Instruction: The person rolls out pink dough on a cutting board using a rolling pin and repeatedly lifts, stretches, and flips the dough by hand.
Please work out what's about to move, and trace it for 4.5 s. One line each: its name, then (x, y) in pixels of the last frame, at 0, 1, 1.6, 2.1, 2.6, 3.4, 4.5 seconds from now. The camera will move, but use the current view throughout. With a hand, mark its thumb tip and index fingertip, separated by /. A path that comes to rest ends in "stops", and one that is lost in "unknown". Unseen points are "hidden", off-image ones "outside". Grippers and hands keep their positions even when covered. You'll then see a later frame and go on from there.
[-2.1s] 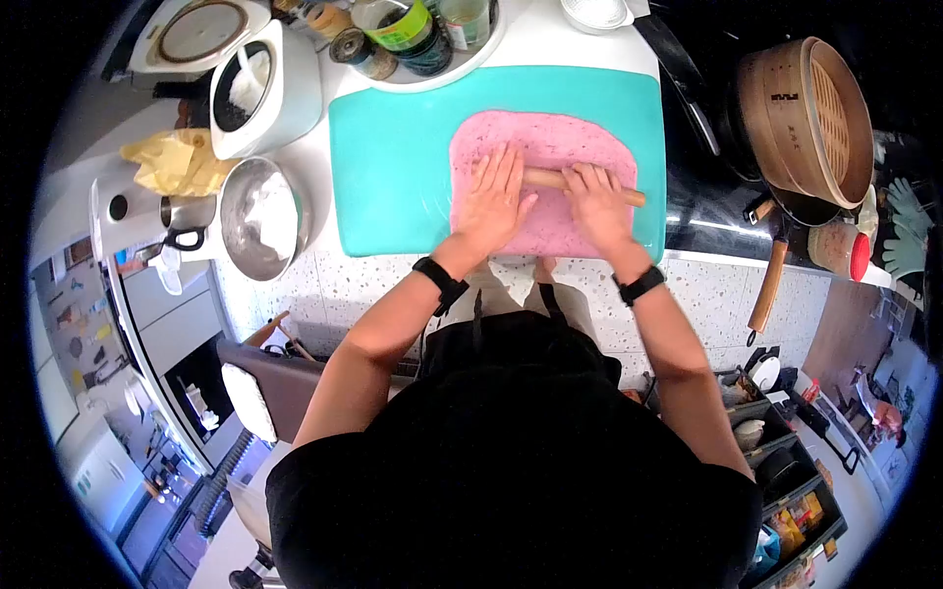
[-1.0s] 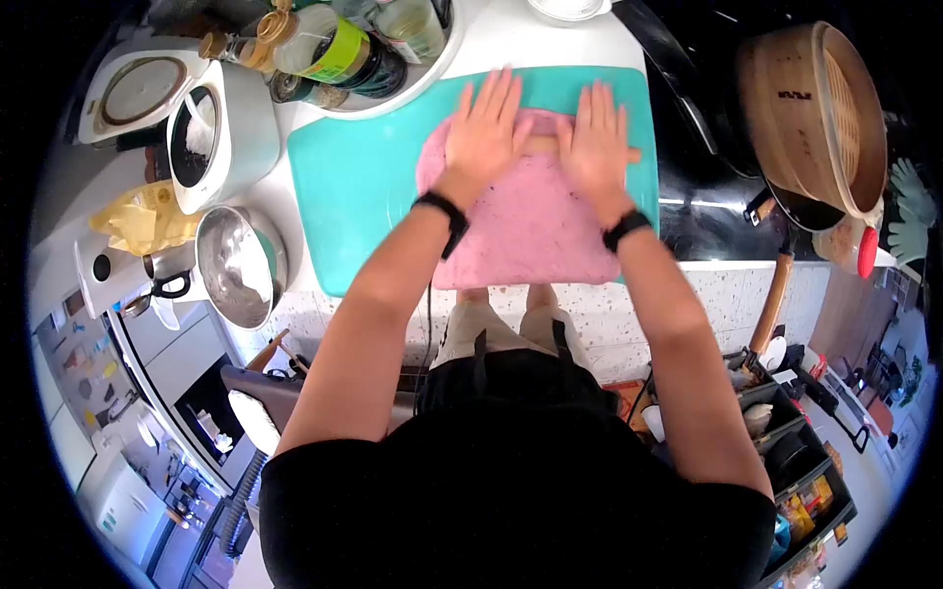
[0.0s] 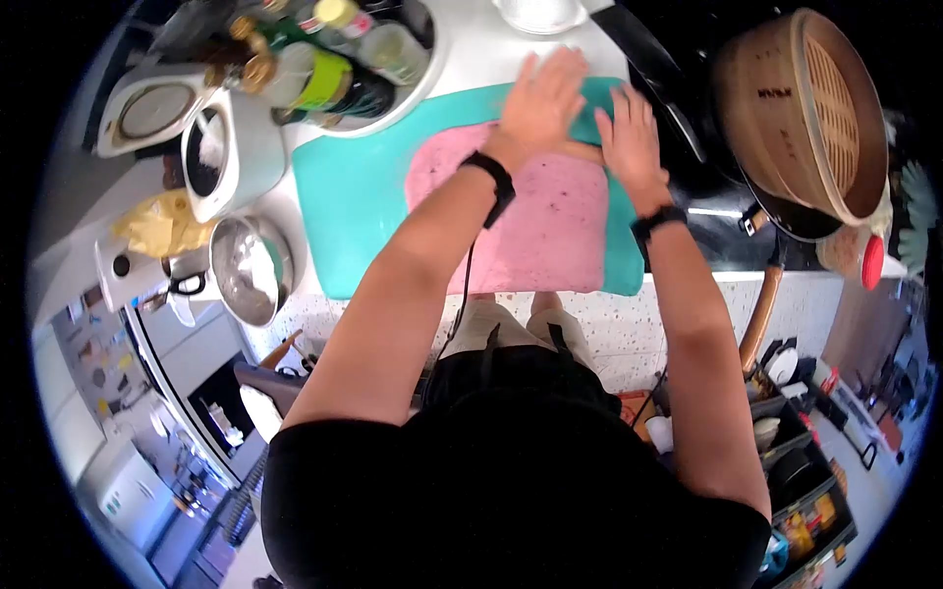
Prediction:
pink dough sheet: (519, 211) (470, 209) (476, 210) (493, 207) (491, 201) (500, 202) (506, 207)
wooden rolling pin: (584, 152) (489, 146) (486, 155) (510, 149) (514, 142) (568, 194) (664, 128)
left hand: (581, 98)/(581, 60) (434, 116)/(416, 81) (444, 133)/(431, 99) (481, 158)/(472, 123) (479, 137)/(467, 103) (548, 205)/(546, 165) (425, 136)/(411, 126)
right hand: (595, 112)/(614, 86) (459, 93)/(487, 56) (460, 126)/(474, 88) (512, 153)/(526, 118) (513, 131)/(537, 96) (584, 204)/(598, 172) (630, 139)/(650, 114)

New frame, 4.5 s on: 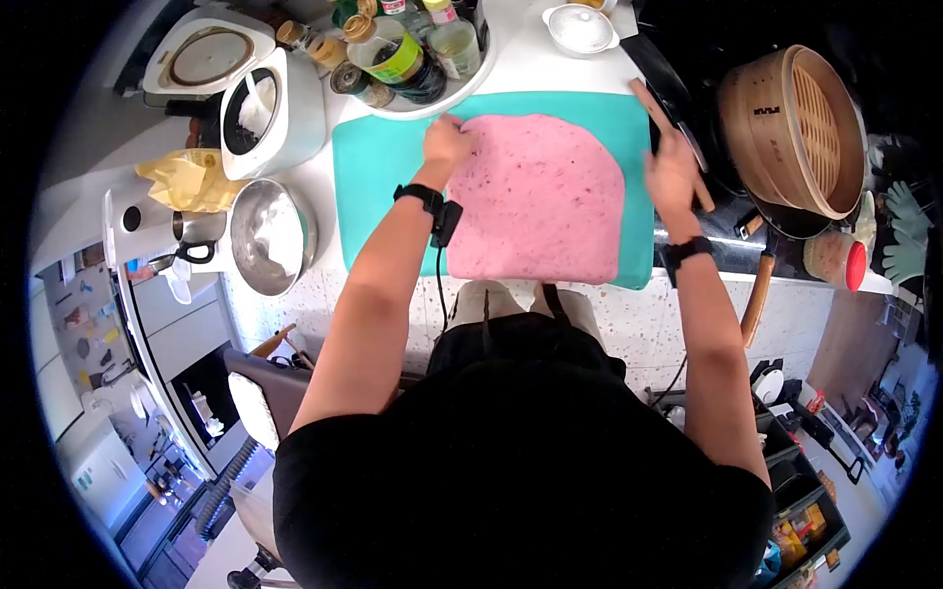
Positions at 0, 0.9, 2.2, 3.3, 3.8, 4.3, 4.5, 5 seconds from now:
pink dough sheet: (535, 199) (532, 214) (450, 293) (530, 195) (523, 260) (518, 245) (521, 182) (520, 184)
left hand: (470, 127)/(457, 117) (478, 162)/(478, 164) (620, 150)/(603, 112) (475, 126)/(459, 115) (401, 261)/(392, 254) (379, 159)/(371, 148) (428, 146)/(393, 130) (467, 244)/(448, 244)
right hand: (649, 146)/(666, 126) (574, 139)/(577, 133) (593, 366)/(594, 351) (597, 130)/(605, 128) (672, 235)/(671, 230) (658, 131)/(651, 122) (615, 116)/(628, 102) (582, 221)/(597, 219)

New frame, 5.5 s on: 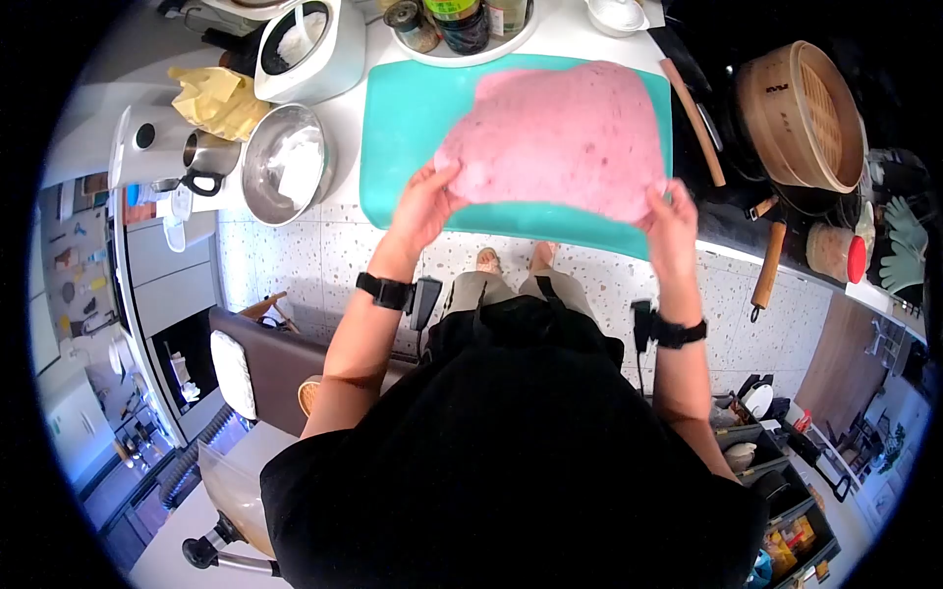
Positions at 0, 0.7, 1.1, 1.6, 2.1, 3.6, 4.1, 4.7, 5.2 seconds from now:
left hand: (456, 156)/(468, 154) (503, 86)/(486, 82) (488, 73)/(472, 68) (481, 138)/(452, 117) (517, 83)/(502, 74) (514, 188)/(495, 178) (505, 188)/(498, 190) (494, 188)/(477, 183) (523, 73)/(497, 63)
right hand: (642, 187)/(643, 186) (619, 103)/(634, 104) (624, 84)/(634, 88) (629, 140)/(646, 134) (612, 94)/(620, 89) (626, 181)/(638, 182) (635, 196)/(639, 197) (621, 231)/(626, 225) (613, 115)/(628, 90)

